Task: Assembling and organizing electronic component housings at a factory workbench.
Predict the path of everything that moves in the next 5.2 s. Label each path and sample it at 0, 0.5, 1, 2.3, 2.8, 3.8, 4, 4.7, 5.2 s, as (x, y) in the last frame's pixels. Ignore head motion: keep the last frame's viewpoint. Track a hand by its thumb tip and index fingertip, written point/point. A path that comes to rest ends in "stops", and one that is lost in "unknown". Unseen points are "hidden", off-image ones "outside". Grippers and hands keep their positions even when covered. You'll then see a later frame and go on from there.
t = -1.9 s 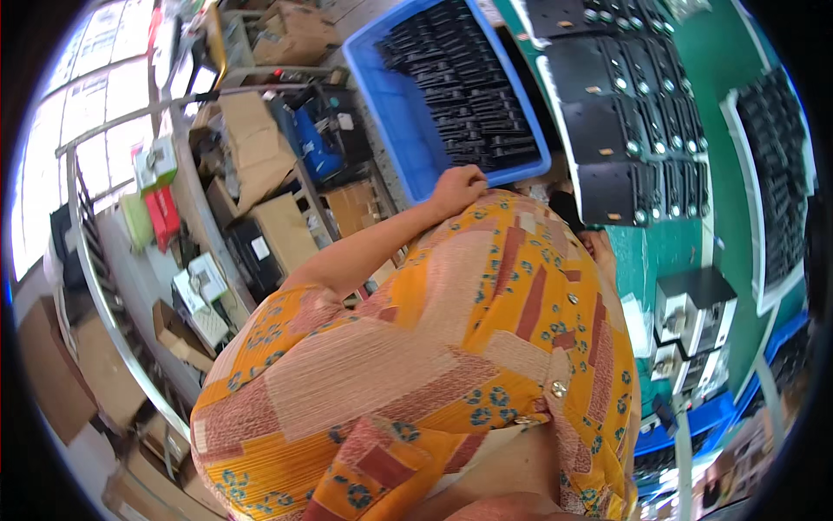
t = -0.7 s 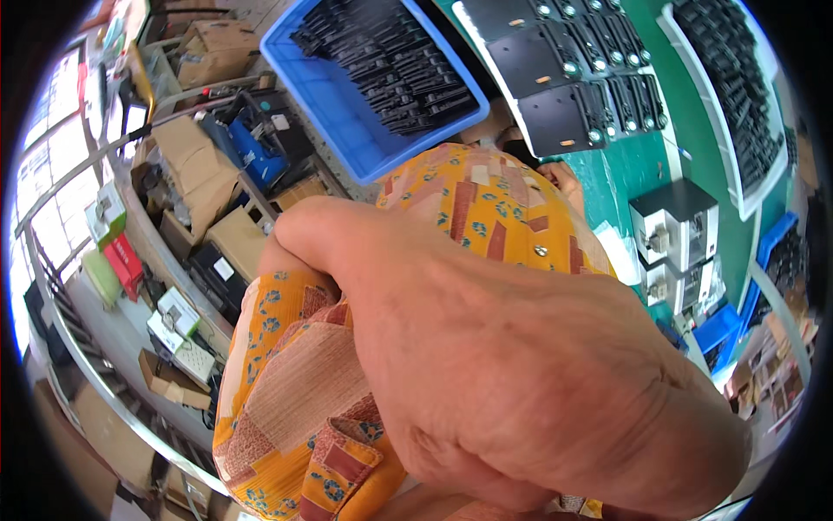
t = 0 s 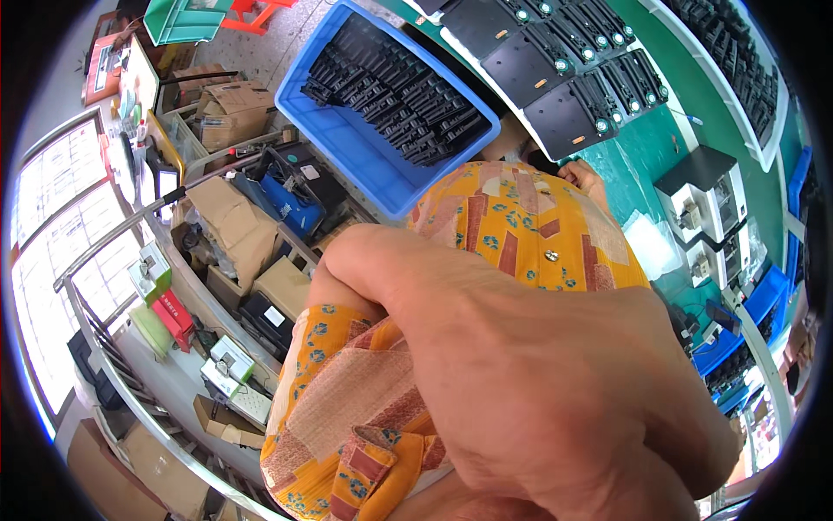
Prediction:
left hand: (586, 405)/(627, 415) (525, 463)/(574, 498) (618, 409)/(724, 393) (590, 58)/(608, 21) (546, 136)/(577, 93) (540, 131)/(574, 87) (541, 133)/(574, 87) (546, 139)/(577, 96) (544, 145)/(579, 102)
right hand: (559, 185)/(565, 180) (560, 188)/(567, 184) (567, 189)/(573, 186) (584, 165)/(586, 157) (594, 144)/(605, 132) (609, 126)/(627, 113) (611, 120)/(628, 105) (641, 95)/(659, 84) (628, 52)/(637, 38)

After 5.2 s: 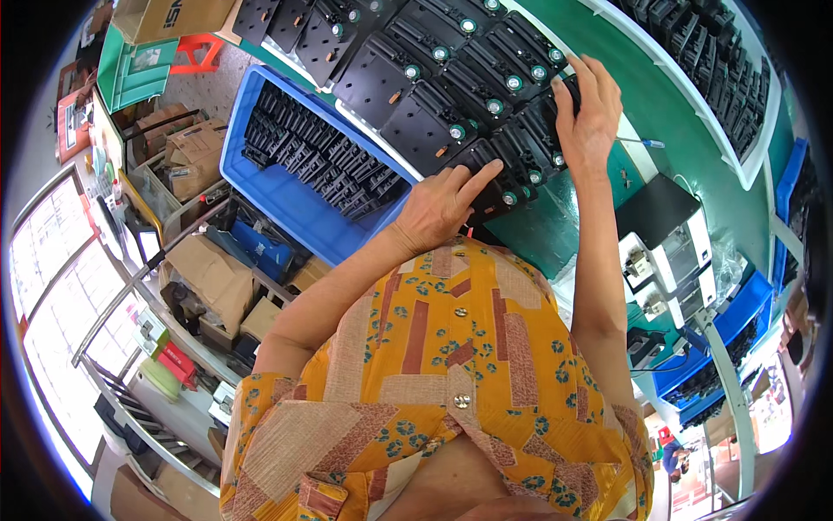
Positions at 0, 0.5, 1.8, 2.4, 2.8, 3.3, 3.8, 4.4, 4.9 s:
left hand: (466, 209)/(497, 163) (469, 209)/(500, 168) (483, 212)/(503, 177) (483, 217)/(500, 187) (485, 216)/(508, 174) (492, 212)/(512, 174) (507, 220)/(521, 178) (500, 217)/(522, 181) (494, 217)/(507, 180)
right hand: (560, 83)/(573, 62) (540, 73)/(546, 60) (490, 130)/(497, 111) (460, 125)/(467, 96) (430, 116)/(434, 71) (472, 64)/(483, 30) (452, 18)/outside (428, 40)/outside (433, 49)/(413, 13)

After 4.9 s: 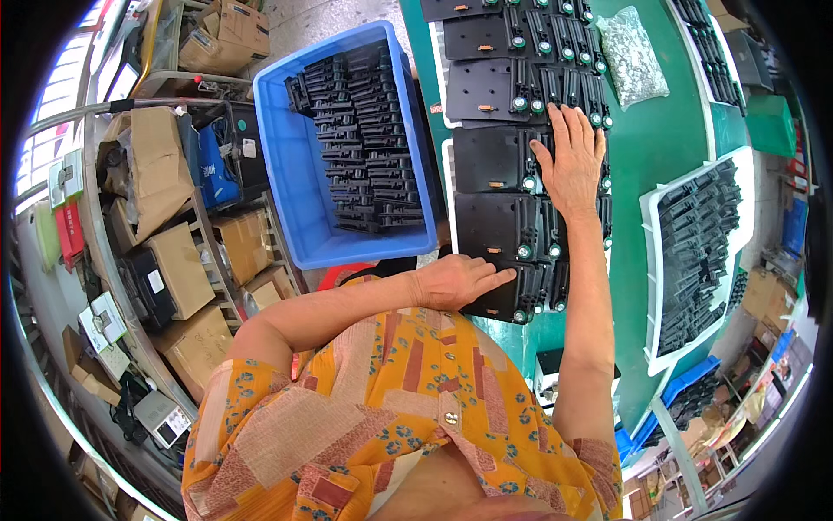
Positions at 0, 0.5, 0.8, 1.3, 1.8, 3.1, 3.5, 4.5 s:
left hand: (478, 290)/(511, 271) (475, 265)/(497, 245) (441, 219)/(442, 193) (400, 131)/(394, 128) (396, 125)/(398, 130) (397, 131)/(399, 133) (401, 132)/(404, 135) (434, 18)/(416, 13)
right hand: (538, 141)/(554, 108) (517, 138)/(537, 100) (500, 137)/(514, 96) (497, 78)/(520, 46) (486, 67)/(514, 41) (553, 24)/(573, 8) (526, 18)/outside (489, 3)/outside

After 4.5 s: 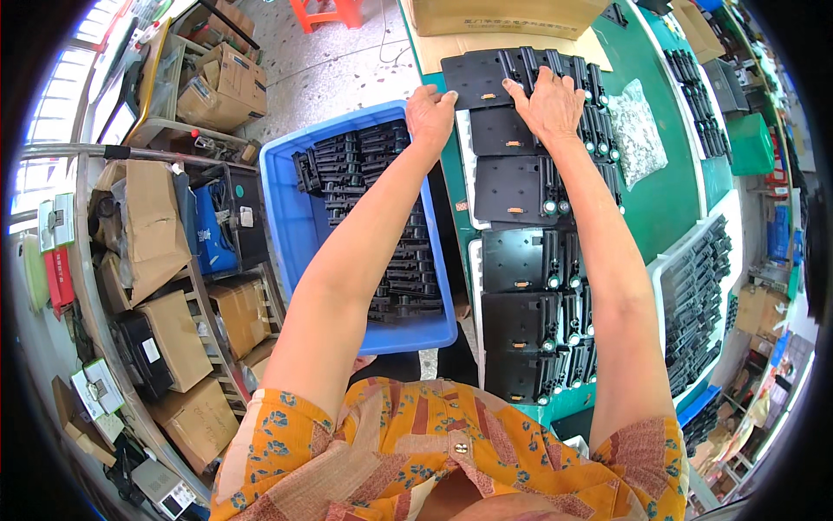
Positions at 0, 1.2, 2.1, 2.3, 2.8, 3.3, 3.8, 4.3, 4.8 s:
stacked pair of black housing plates: (484, 77) (487, 74) (483, 69) (486, 68) (492, 56) (538, 149) (630, 321) (644, 332) (625, 311)
left hand: (450, 96)/(430, 90) (456, 84)/(447, 78) (442, 76)/(438, 70) (443, 72)/(440, 67) (449, 62)/(440, 55) (472, 149)/(477, 141) (582, 301)/(588, 282) (633, 300)/(635, 298) (612, 271)/(611, 267)
right hand: (509, 85)/(544, 78) (538, 72)/(544, 63) (531, 60)/(530, 58) (533, 59)/(532, 54) (549, 52)/(543, 46) (584, 152)/(579, 138) (644, 335)/(642, 322) (642, 354)/(637, 344) (624, 334)/(619, 334)

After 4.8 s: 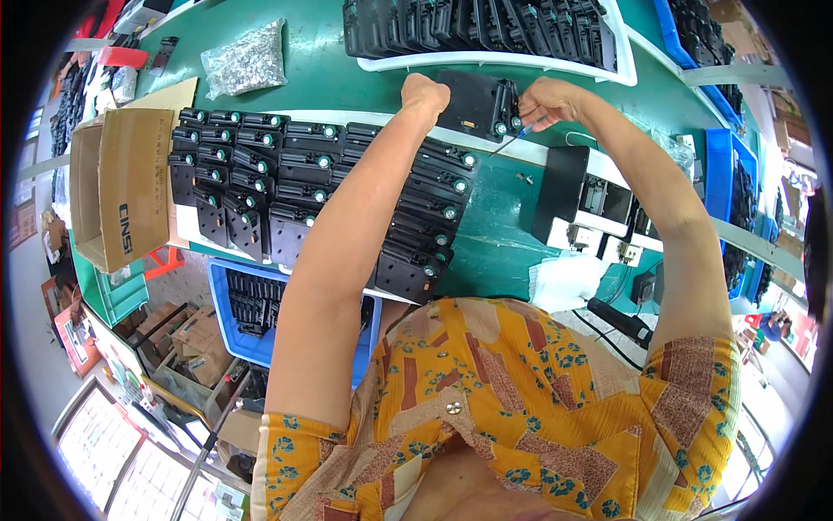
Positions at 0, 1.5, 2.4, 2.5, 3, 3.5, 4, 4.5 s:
stacked pair of black housing plates: (475, 106) (488, 154) stops
left hand: (435, 96)/(433, 93) (371, 289)/(367, 283) (398, 365)/(406, 350) (386, 381)/(394, 363) (477, 440)/(492, 407) (480, 428)/(490, 401) (403, 410)/(424, 384) (416, 329)/(411, 323)
right hand: (519, 106)/(517, 110) (453, 374)/(437, 356) (480, 316)/(486, 310) (476, 314)/(481, 308) (496, 321)/(496, 311) (494, 308)/(494, 298) (517, 325)/(521, 319) (512, 320)/(512, 314)

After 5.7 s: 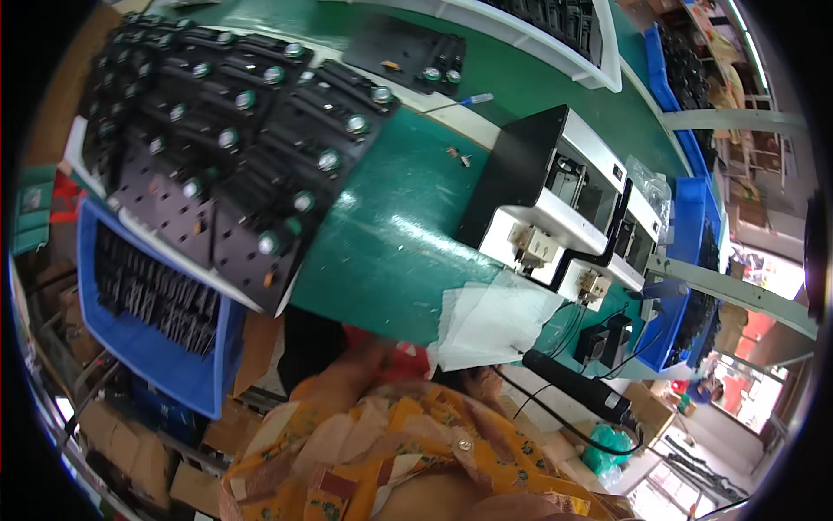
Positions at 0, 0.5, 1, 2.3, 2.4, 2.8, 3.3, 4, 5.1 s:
black housing plate with round green part: (255, 254) (255, 254) (255, 254) (255, 254) (255, 254) (255, 254) (258, 259) (361, 314) (475, 318)
red plastic stool: (401, 361) (403, 296) (393, 282) hidden hidden hidden hidden hidden hidden
left hand: (405, 254)/(399, 246) (398, 292)/(392, 282) (375, 297)/(378, 276) (280, 315)/(271, 312) (282, 309)/(268, 306) (286, 283)/(266, 277) (283, 284)/(264, 280) (369, 335)/(305, 291) (438, 332)/(477, 284)
right hand: (457, 369)/(477, 352) (460, 319)/(478, 301) (418, 301)/(426, 289) (411, 359)/(406, 342) (391, 328)/(391, 307) (328, 223)/(340, 195) (328, 221)/(336, 195) (457, 281)/(453, 272) (532, 356)/(540, 350)

